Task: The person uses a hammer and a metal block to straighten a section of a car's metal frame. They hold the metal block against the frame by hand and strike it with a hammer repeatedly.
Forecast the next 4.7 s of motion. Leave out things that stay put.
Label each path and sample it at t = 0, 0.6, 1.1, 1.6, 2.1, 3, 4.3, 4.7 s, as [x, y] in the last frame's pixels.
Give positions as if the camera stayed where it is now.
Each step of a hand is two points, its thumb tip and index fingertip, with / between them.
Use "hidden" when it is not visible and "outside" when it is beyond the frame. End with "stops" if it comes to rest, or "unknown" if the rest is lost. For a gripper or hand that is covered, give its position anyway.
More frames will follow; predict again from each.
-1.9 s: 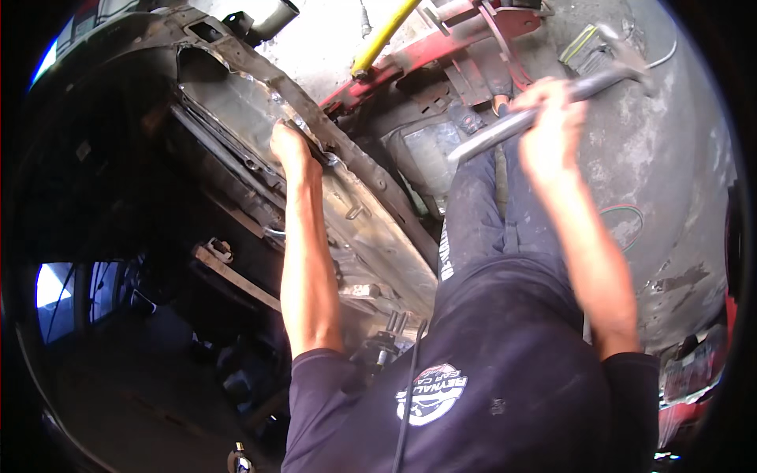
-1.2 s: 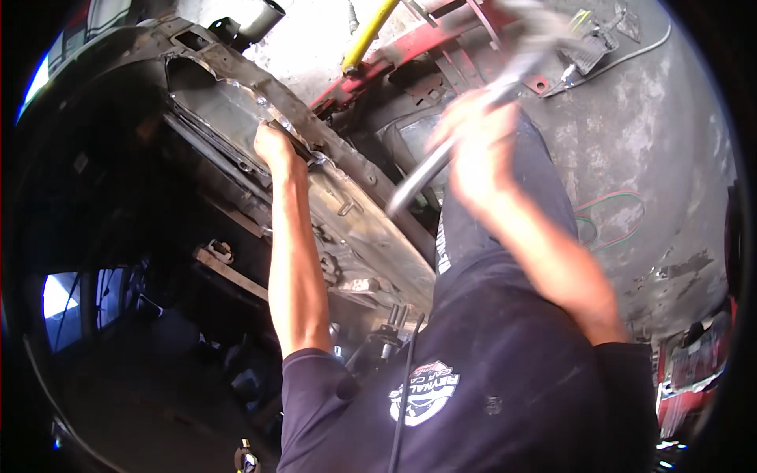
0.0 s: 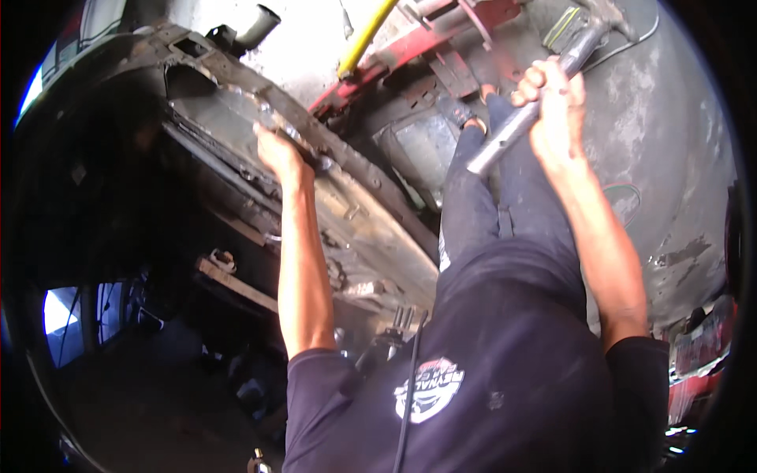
metal-handled ball-peen hammer: [551, 86] [494, 108] [423, 145] [508, 213] [366, 255] [394, 255] [400, 269] [400, 269]
rectangular metal block: [299, 149] [297, 144] [353, 203] [410, 266] [414, 282] [422, 280] [402, 285] [402, 285]
left hand: [252, 125]/[274, 116] [250, 124]/[270, 116] [238, 127]/[272, 124] [367, 253]/[395, 244] [390, 268]/[400, 264] [400, 273]/[406, 264] [434, 344]/[455, 309] [514, 285]/[504, 265]
right hand: [544, 60]/[547, 62] [479, 111]/[485, 101] [431, 180]/[426, 164] [524, 247]/[523, 207] [399, 262]/[372, 246] [419, 266]/[405, 248] [614, 182]/[613, 166] [614, 179]/[614, 156]

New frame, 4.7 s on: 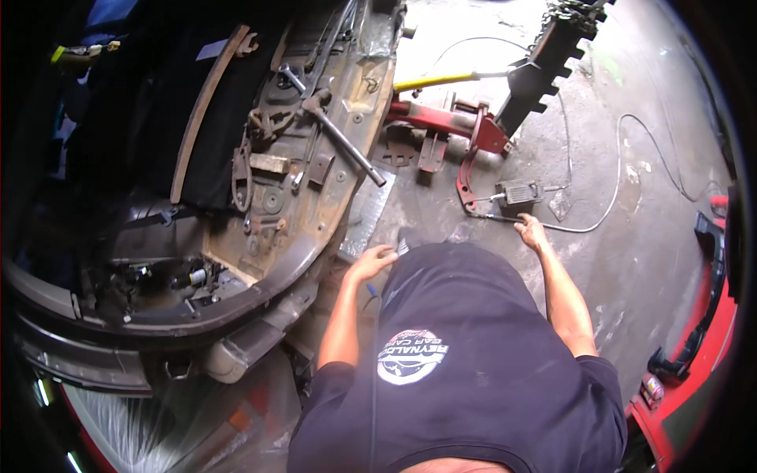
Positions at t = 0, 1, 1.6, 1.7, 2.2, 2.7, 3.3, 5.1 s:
left hand: [396, 257]/[391, 247] [375, 254]/[375, 254] [360, 263]/[364, 262] [365, 262]/[368, 260] [393, 266]/[396, 263] [391, 261]/[394, 258] [334, 149]/[323, 136] [348, 154]/[340, 143]
right hand: [515, 226]/[519, 215] [491, 279]/[491, 269] [486, 255]/[481, 243] [495, 256]/[490, 244] [523, 279]/[517, 269] [527, 257]/[521, 248] [495, 244]/[490, 234] [466, 243]/[461, 236]

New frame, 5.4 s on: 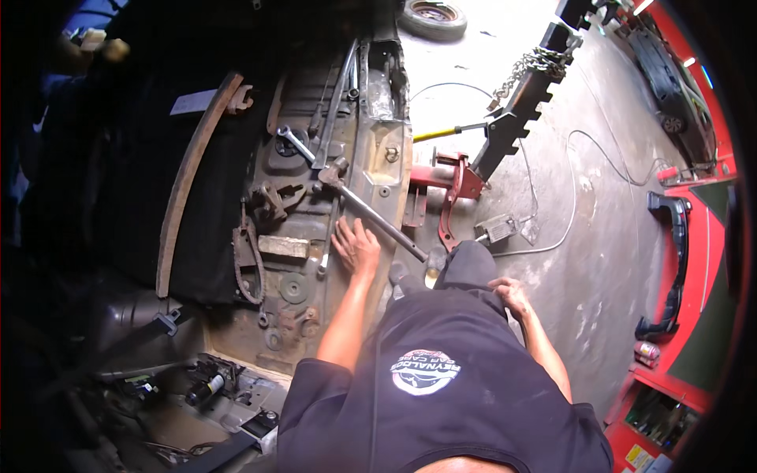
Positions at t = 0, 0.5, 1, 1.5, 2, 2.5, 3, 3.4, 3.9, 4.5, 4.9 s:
right hand: [498, 293]/[490, 286] [495, 288]/[488, 281] [496, 296]/[489, 289] [502, 302]/[498, 301] [491, 312]/[492, 311] [496, 303]/[495, 300] [499, 304]/[498, 302] [517, 297]/[511, 293] [515, 301]/[509, 296] [510, 301]/[504, 296] [489, 268]/[484, 263]

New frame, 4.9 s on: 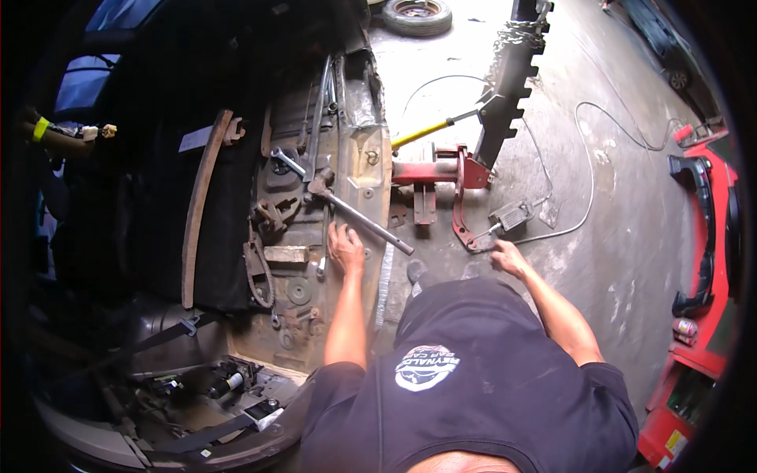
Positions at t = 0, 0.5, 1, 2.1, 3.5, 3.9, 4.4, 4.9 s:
metal-handled ball-peen hammer: [362, 219] [358, 216] [353, 214] [364, 197] [437, 75] [404, 57] [424, 37] [436, 43]
left hand: [351, 234]/[343, 226] [352, 234]/[341, 226] [353, 237]/[346, 231] [436, 336]/[439, 337] [338, 149]/[324, 142] [337, 146]/[326, 141] unknown
right hand: [490, 257]/[486, 252] [394, 254]/[392, 235] [391, 245]/[393, 234] [408, 208]/[398, 196] [433, 83]/[432, 83] [398, 60]/[400, 60] [416, 44]/[419, 45] [434, 45]/[436, 47]

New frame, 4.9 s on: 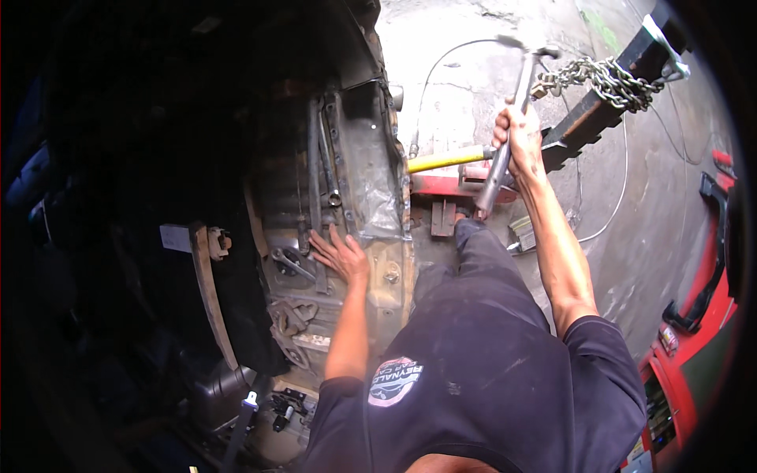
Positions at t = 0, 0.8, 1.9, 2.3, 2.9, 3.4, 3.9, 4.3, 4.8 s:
metal-handled ball-peen hammer: [512, 124] [511, 114] [484, 155] [430, 158] [507, 155] [490, 235] [516, 264] [506, 247] [489, 177]
left hand: [349, 236]/[331, 225] [350, 235]/[332, 224] [350, 238]/[333, 227] [348, 234]/[331, 223] [349, 236]/[331, 225] [353, 231]/[337, 221] [358, 326]/[345, 319] [372, 340]/[355, 327] [359, 164]/[350, 159]
right hand: [504, 109]/[505, 103] [498, 101]/[503, 98] [474, 144]/[473, 142] [428, 144]/[431, 147] [502, 141]/[500, 142] [478, 231]/[476, 225] [506, 257]/[506, 252] [497, 239]/[497, 238] [481, 195]/[482, 185]

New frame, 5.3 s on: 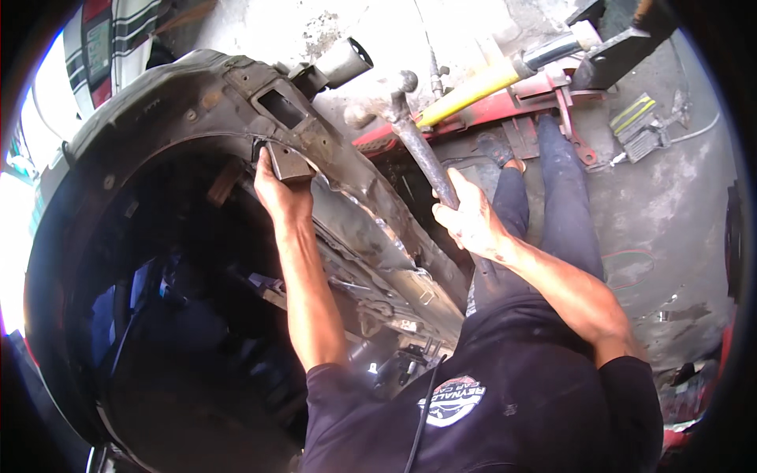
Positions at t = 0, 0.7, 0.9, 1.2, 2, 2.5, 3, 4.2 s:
metal-handled ball-peen hammer: [435, 177] [416, 140] [501, 90] [389, 152] [510, 88] [454, 116] [407, 145] [406, 111]
right hand: [438, 209]/[441, 198] [419, 169]/[425, 158] [475, 99]/[480, 106] [400, 170]/[403, 160] [480, 112]/[487, 103] [445, 147]/[450, 137] [411, 168]/[415, 157] [411, 138]/[407, 120]

